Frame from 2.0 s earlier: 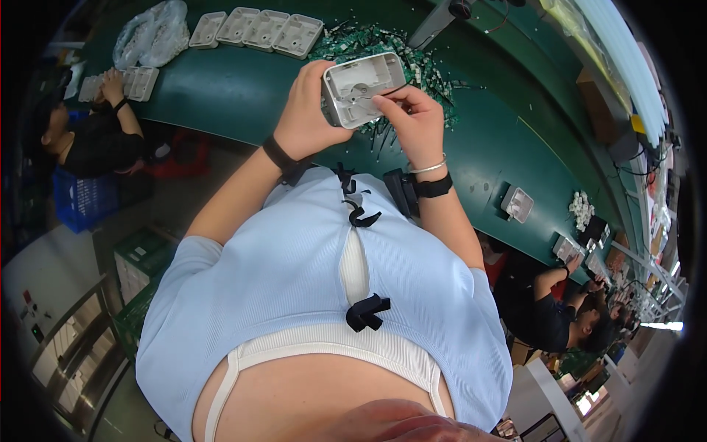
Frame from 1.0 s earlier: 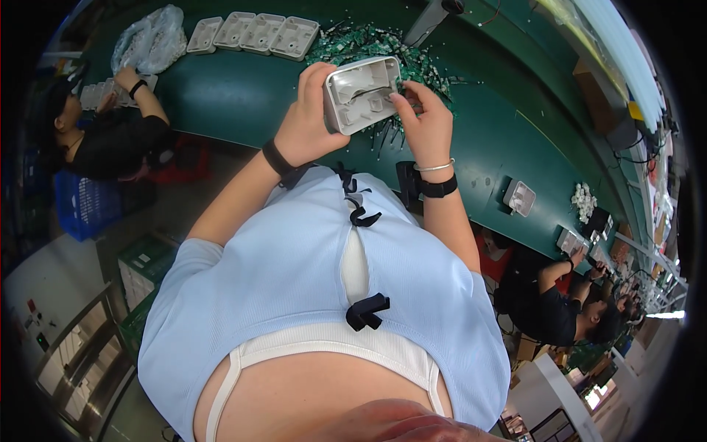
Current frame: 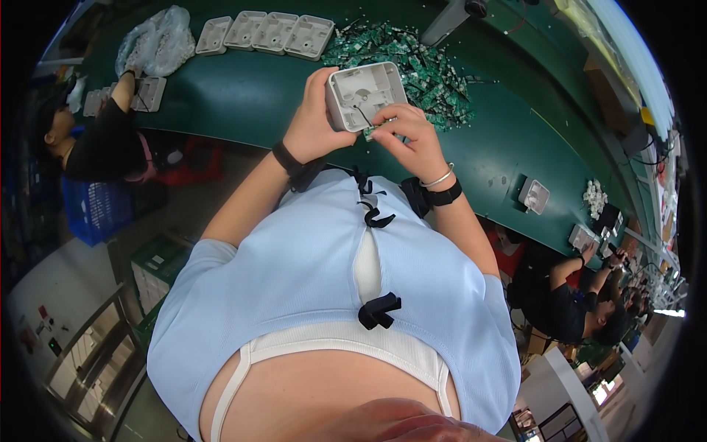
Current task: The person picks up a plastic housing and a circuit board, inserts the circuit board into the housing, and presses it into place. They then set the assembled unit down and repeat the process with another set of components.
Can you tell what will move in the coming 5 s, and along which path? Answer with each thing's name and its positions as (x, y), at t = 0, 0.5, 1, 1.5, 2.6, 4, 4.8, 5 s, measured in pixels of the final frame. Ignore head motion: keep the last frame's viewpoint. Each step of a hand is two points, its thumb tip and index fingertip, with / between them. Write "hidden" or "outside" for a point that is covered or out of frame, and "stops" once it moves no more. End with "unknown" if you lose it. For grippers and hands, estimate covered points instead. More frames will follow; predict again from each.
white plastic housing: (367, 95) (360, 98) (490, 176) (512, 184) (528, 201) stops
white plastic housing: (309, 36) (309, 36) (309, 36) (317, 70) (302, 118) (450, 129) (511, 162) (494, 157)
white plastic housing: (275, 32) (275, 32) (275, 32) (276, 64) (261, 113) (270, 116) stops
green circuit board with wire: hidden hidden hidden hidden (471, 91) (428, 121) (446, 110) (414, 123)
left hand: (355, 133)/(336, 71) (342, 129)/(339, 76) (316, 70)/(294, 47) (296, 102)/(277, 86) (298, 153)/(277, 140) (390, 142)/(394, 75) (387, 144)/(400, 83) (381, 141)/(397, 84)
right hand: (377, 138)/(378, 129) (360, 134)/(361, 127) (478, 193)/(479, 190) (504, 200)/(503, 199) (467, 105)/(467, 104) (414, 132)/(411, 126) (440, 121)/(449, 109) (422, 138)/(429, 130)

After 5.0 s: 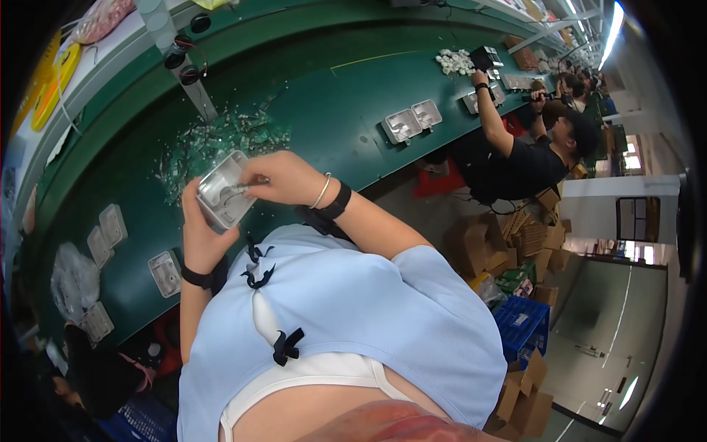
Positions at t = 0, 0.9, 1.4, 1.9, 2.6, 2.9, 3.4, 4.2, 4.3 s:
white plastic housing: (228, 190) (227, 188) (222, 186) (198, 192) (186, 205) (208, 211) (334, 171) (383, 135) (382, 133)
green circuit board with wire: (234, 190) (235, 202) (235, 207) (234, 211) (228, 222) (236, 236) hidden hidden hidden
left hand: (231, 223)/(200, 178) (233, 220)/(198, 178) (232, 218)/(198, 173) (225, 222)/(181, 179) (223, 229)/(177, 194) (229, 240)/(190, 208) (190, 288)/(154, 290) (193, 281)/(169, 290) (194, 282)/(169, 290)
right hand: (250, 193)/(248, 183) (243, 202)/(242, 195) (243, 200)/(238, 193) (246, 214)/(242, 210) (230, 216)/(220, 207) (242, 230)/(240, 227) (341, 194)/(338, 193) (390, 145)/(385, 142) (383, 144)/(378, 140)

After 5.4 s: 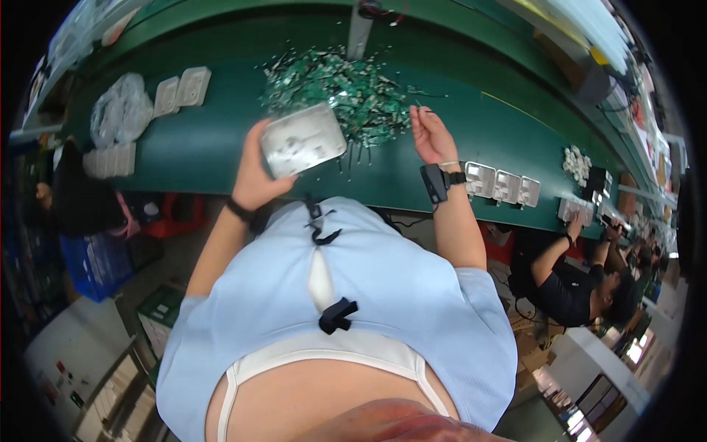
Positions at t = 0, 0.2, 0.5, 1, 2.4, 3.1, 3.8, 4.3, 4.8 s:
white plastic housing: (303, 139) (324, 128) (340, 138) (327, 152) (308, 147) (263, 143) (427, 181) (453, 177) (499, 184)
white plastic housing: (193, 86) (193, 86) (193, 86) (193, 86) (193, 86) (193, 86) (202, 81) (244, 126) (344, 197)
white plastic housing: (167, 96) (167, 96) (167, 96) (167, 96) (167, 96) (167, 96) (174, 90) (228, 109) (347, 165)
green circuit board with wire: (421, 104) (420, 105) (401, 120) (378, 121) (337, 174) (314, 173) hidden hidden hidden
left hand: (289, 176)/(266, 123) (314, 160)/(292, 98) (335, 163)/(318, 93) (337, 170)/(317, 99) (321, 164)/(301, 100) (280, 153)/(266, 107) (206, 93)/(186, 89) (238, 147)/(222, 123) (329, 222)/(321, 196)
right hand: (421, 111)/(417, 109) (403, 123)/(400, 117) (360, 143)/(357, 133) (352, 148)/(346, 143) (348, 179)/(347, 169) (317, 171)/(314, 165) (423, 201)/(423, 197) (441, 195)/(439, 192) (488, 199)/(487, 194)

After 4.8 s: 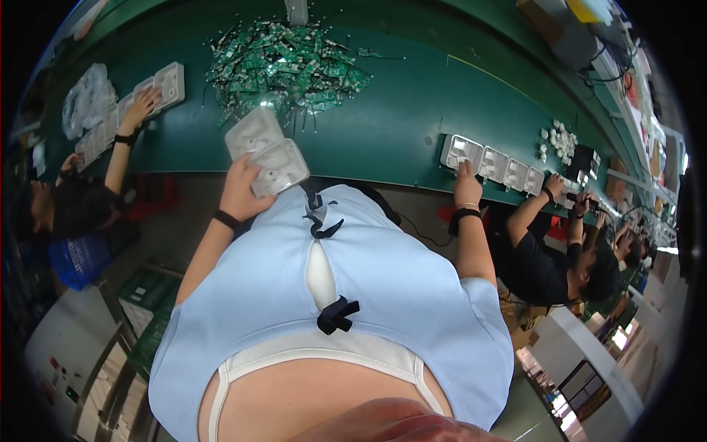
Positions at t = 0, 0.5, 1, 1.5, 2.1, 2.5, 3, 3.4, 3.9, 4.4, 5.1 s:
white plastic housing: (281, 168) (359, 170) (374, 163) (410, 146) (407, 135) (407, 130) (398, 135) (392, 151) (372, 133) (371, 130) (343, 102)
white plastic housing: (254, 134) (354, 125) stops
green circuit board with wire: (368, 53) (368, 53) (430, 102) (445, 143) (422, 123) (418, 120) (412, 116) (397, 125) (404, 127) (376, 136) (332, 149)
left hand: (270, 194)/(260, 168) (340, 192)/(344, 166) (356, 182)/(360, 157) (384, 169)/(386, 113) (390, 156)/(382, 93) (381, 146)/(374, 87) (365, 154)/(367, 88) (362, 169)/(372, 102) (352, 155)/(346, 92) (359, 150)/(344, 88) (338, 128)/(306, 70)
right hand: (457, 172)/(455, 166) (397, 64)/(398, 53) (431, 112)/(428, 109) (411, 153)/(413, 147) (393, 137)/(394, 135) (384, 132)/(386, 131) (399, 130)/(407, 114) (403, 131)/(408, 116) (400, 129)/(402, 116) (376, 139)/(374, 126) (349, 144)/(341, 133)

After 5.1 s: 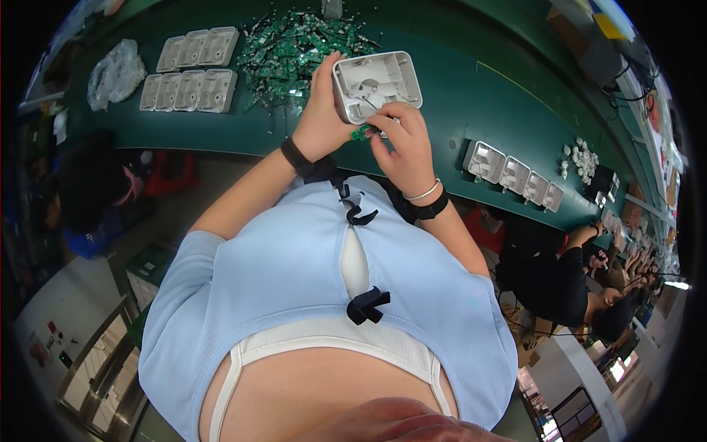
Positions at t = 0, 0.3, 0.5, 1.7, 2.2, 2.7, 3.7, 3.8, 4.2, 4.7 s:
white plastic housing: (377, 86) (368, 78) (355, 70) (355, 69) (401, 110) (503, 170) (509, 166) stops
green circuit board with wire: (361, 133) (364, 129) (363, 125) (342, 125) hidden hidden hidden hidden hidden hidden
green circuit board with wire: hidden hidden hidden hidden hidden (339, 104) (384, 78) (392, 74) (439, 78) (438, 109)
left hand: (365, 119)/(339, 57) (369, 122)/(335, 53) (362, 116)/(326, 47) (347, 120)/(315, 46) (362, 148)/(362, 82) (339, 114)/(335, 105) (379, 89)/(376, 88) (387, 98)/(387, 93) (372, 141)/(375, 95) (370, 141)/(371, 98)
right hand: (376, 134)/(370, 121) (370, 130)/(367, 118) (365, 129)/(365, 116) (359, 116)/(365, 100) (391, 143)/(393, 136) (491, 178)/(493, 178) (391, 96)/(385, 97) (394, 87)/(385, 89) (430, 88)/(425, 82) (450, 111)/(448, 107)

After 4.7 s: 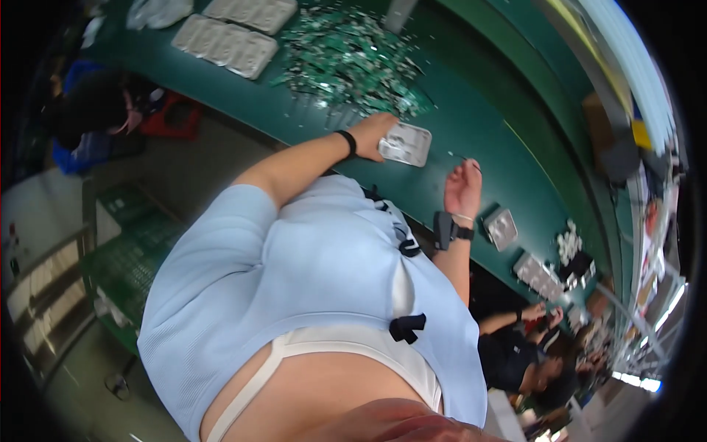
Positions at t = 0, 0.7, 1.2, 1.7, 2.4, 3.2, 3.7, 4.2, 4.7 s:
white plastic housing: (405, 144) (436, 139) (436, 139) (438, 138) (442, 145) (432, 152) (434, 150) (437, 164) (468, 192)
green circuit board with wire: (460, 158) (465, 150) (460, 147) (455, 146) (450, 139) (444, 148) (416, 180) (413, 187) (451, 205)
left hand: (382, 160)/(400, 120) (409, 162)/(422, 105) (407, 162)/(424, 105) (408, 159)/(433, 106) (407, 161)/(436, 111) (397, 168)/(429, 114) (400, 167)/(432, 116) (406, 178)/(439, 131) (401, 182)/(424, 155)
right hand: (470, 165)/(470, 160) (435, 154)/(438, 150) (432, 153)/(435, 151) (430, 155)/(434, 150) (430, 156)/(431, 149) (449, 167)/(459, 161) (416, 189)/(420, 183) (418, 184)/(424, 178) (455, 207)/(455, 205)

